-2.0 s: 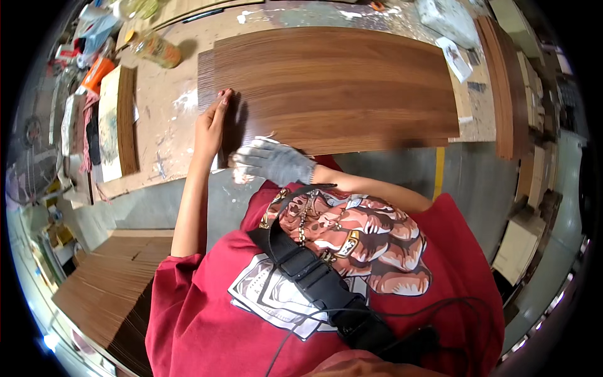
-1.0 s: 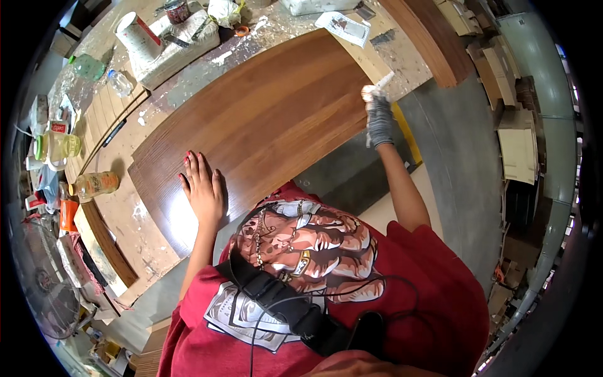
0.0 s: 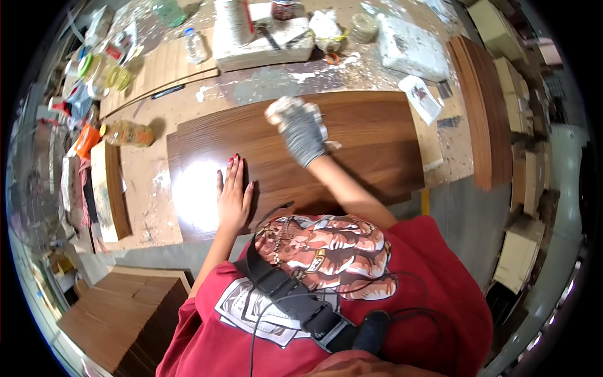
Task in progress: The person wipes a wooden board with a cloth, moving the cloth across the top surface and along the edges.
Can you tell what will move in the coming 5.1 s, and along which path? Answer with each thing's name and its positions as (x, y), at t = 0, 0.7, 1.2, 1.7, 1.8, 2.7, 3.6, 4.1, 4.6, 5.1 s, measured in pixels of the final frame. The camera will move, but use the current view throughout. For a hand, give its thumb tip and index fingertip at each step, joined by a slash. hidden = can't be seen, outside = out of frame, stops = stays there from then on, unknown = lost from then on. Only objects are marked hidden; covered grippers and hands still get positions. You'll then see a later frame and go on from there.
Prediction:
stained white cloth: (285, 109) (240, 148) (209, 146) (259, 162) (260, 163) (222, 159) stops
small pale scraper: hidden hidden (302, 73) (434, 113) (436, 111) (195, 121) (259, 107) (274, 105) (302, 102) (394, 101)
left hand: (251, 183)/(240, 160) (246, 158)/(230, 140) (216, 157)/(207, 138) (263, 175)/(259, 152) (264, 178)/(263, 155) (231, 171)/(222, 153) (232, 169)/(224, 152) (229, 169)/(221, 153) stops
right hand: (278, 123)/(275, 116) (289, 58)/(283, 49) (303, 80)/(300, 69) (436, 112)/(441, 110) (438, 114)/(444, 110) (192, 124)/(203, 116) (259, 112)/(264, 102) (274, 111)/(281, 99) (300, 103)/(306, 99) (394, 104)/(402, 102)

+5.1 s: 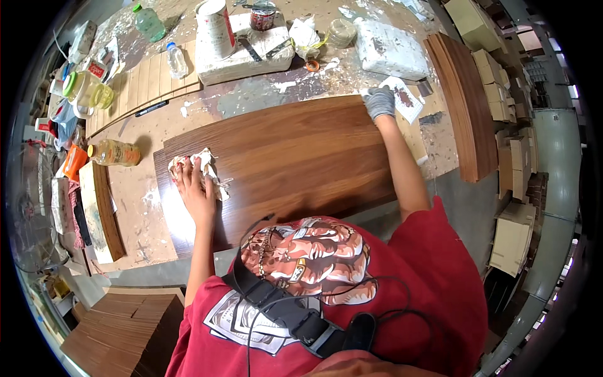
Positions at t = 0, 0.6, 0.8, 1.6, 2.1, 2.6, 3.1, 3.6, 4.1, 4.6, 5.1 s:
stained white cloth: (200, 167) (200, 167) (198, 168) (201, 166) (199, 163) (200, 168) (203, 167) (253, 152) (324, 101) (347, 94) (194, 129)
small pale scraper: (364, 92) (383, 89) (359, 92) (250, 108) (184, 127) (160, 137) (379, 83) (281, 105) hidden hidden hidden
left hand: (206, 176)/(198, 159) (204, 178)/(197, 161) (204, 179)/(196, 161) (207, 176)/(198, 160) (210, 173)/(198, 158) (210, 174)/(198, 159) (207, 177)/(198, 159) (241, 156)/(231, 136) (219, 196)/(211, 175) (220, 192)/(211, 174) (226, 191)/(213, 175)
right hand: (364, 95)/(372, 93) (382, 87)/(389, 86) (359, 92)/(366, 91) (251, 114)/(256, 107) (180, 128)/(189, 120) (159, 138)/(165, 130) (381, 82)/(382, 81) (283, 121)/(279, 109) (342, 90)/(328, 87) (349, 97)/(350, 92) (194, 145)/(193, 122)

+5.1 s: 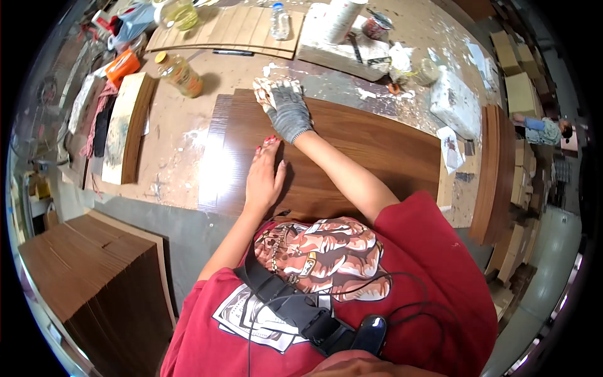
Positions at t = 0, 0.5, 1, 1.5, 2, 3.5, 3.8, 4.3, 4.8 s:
stained white cloth: (271, 90) (234, 121) (223, 172) (257, 118) (412, 174) (386, 117) (384, 115) (433, 127) (483, 153)
brown wood-grain board: (328, 162) (328, 162) (328, 162) (330, 157) (324, 158) (313, 150) (313, 153) (304, 150) (309, 155)
left hand: (283, 162)/(276, 142) (285, 187)/(288, 173) (190, 206)/(177, 188) (219, 157)/(217, 134) (238, 95)/(232, 77) (205, 82)/(201, 82) (206, 76)/(199, 81) (206, 76)/(195, 85) (152, 92)/(161, 86)
right hand: (264, 105)/(273, 84) (244, 133)/(232, 117) (231, 191)/(223, 177) (259, 124)/(260, 111) (403, 175)/(414, 170) (379, 120)/(390, 109) (382, 116)/(388, 114) (429, 128)/(436, 126) (481, 156)/(484, 151)

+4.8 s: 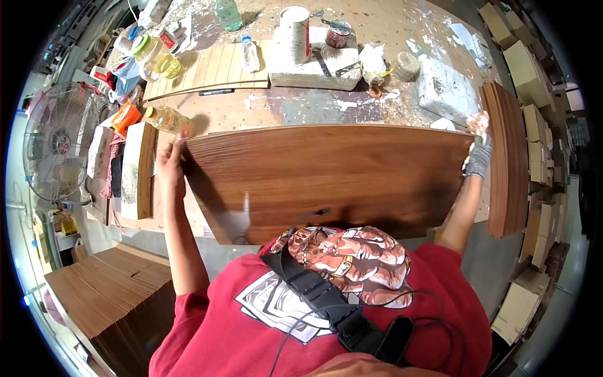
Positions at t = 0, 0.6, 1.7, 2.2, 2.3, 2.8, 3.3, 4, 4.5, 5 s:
stained white cloth: (479, 123) (517, 139) (161, 120) (435, 97) (470, 110) (479, 111) (439, 148) (440, 186) (428, 189) (452, 181)
brown wood-grain board: (328, 179) (318, 144) (338, 127) (337, 136) (343, 136) (347, 121) (347, 164) (314, 165) (311, 159) (315, 165)
left hand: (179, 136)/(185, 132) (131, 138)/(155, 119) (166, 114)/(172, 96) (162, 115)/(174, 101) (160, 118)/(178, 103) (157, 125)/(149, 116) (159, 168)/(176, 154) (187, 197)/(195, 187) (210, 199)/(231, 198) (207, 203)/(230, 211)
right hand: (477, 127)/(479, 121) (515, 150)/(513, 145) (184, 133)/(179, 115) (435, 107)/(441, 107) (466, 119)/(474, 110) (485, 120)/(479, 115) (444, 152)/(440, 146) (444, 187)/(442, 176) (429, 185)/(428, 178) (452, 185)/(454, 183)

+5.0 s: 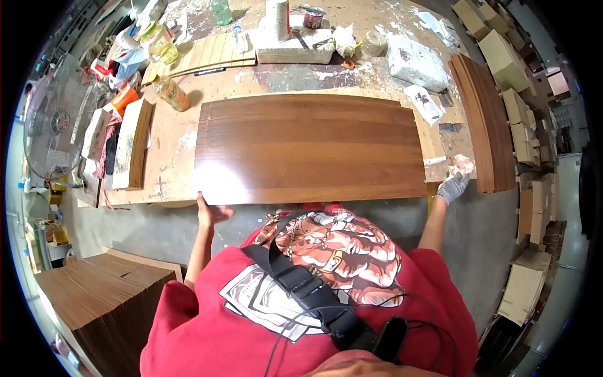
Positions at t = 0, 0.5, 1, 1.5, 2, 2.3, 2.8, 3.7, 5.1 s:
stained white cloth: (461, 166) (404, 93) (145, 61) (163, 72) (176, 72) (244, 49) (279, 138) (424, 163) (444, 135)
brown wood-grain board: (311, 149) (310, 148) (296, 146) (313, 145) (314, 147) (311, 151) (340, 151) (340, 151) (356, 152)
yellow-capped plastic bottle: (171, 93) (171, 93) (171, 93) (190, 91) (194, 91) (209, 98) (251, 185) (199, 136) (189, 146)
left hand: (197, 191)/(222, 201) (204, 203)/(226, 204) (223, 203)/(251, 219) (240, 199)/(268, 214) (242, 196)/(270, 214) (227, 206)/(255, 222) (241, 209)/(243, 183) (211, 147)/(198, 141) (246, 163)/(235, 149)
right hand: (462, 171)/(463, 168) (410, 96)/(411, 87) (151, 65)/(145, 54) (167, 75)/(166, 68) (182, 77)/(175, 66) (241, 42)/(238, 39) (276, 140)/(274, 128) (427, 163)/(422, 156) (431, 131)/(433, 123)

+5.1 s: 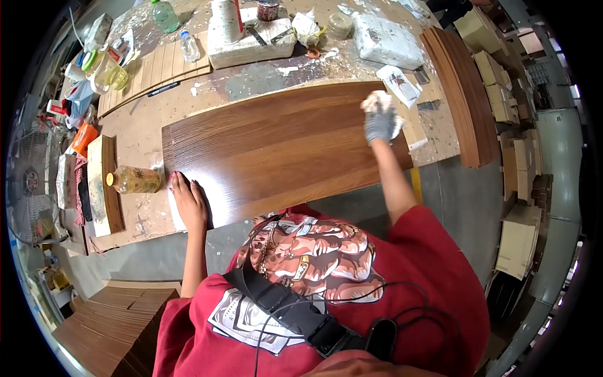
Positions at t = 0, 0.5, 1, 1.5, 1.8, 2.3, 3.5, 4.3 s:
stained white cloth: (379, 105) (305, 99) (206, 159) (185, 124) (224, 225) (242, 215) (294, 169) (400, 154)
brown wood-grain board: (290, 146) (286, 155) (272, 154) (272, 164) (260, 160) (270, 155) (304, 142) (306, 143)
left hand: (191, 182)/(177, 172) (181, 189)/(175, 177) (186, 195)/(172, 186) (225, 224)/(228, 232) (216, 236)/(229, 231) (212, 227)/(224, 224) (220, 172)/(211, 156) (210, 172)/(203, 155)
right hand: (365, 104)/(365, 95) (304, 107)/(303, 100) (211, 149)/(207, 145) (191, 136)/(184, 127) (233, 232)/(222, 233) (250, 214)/(237, 213) (295, 178)/(292, 164) (390, 157)/(395, 146)

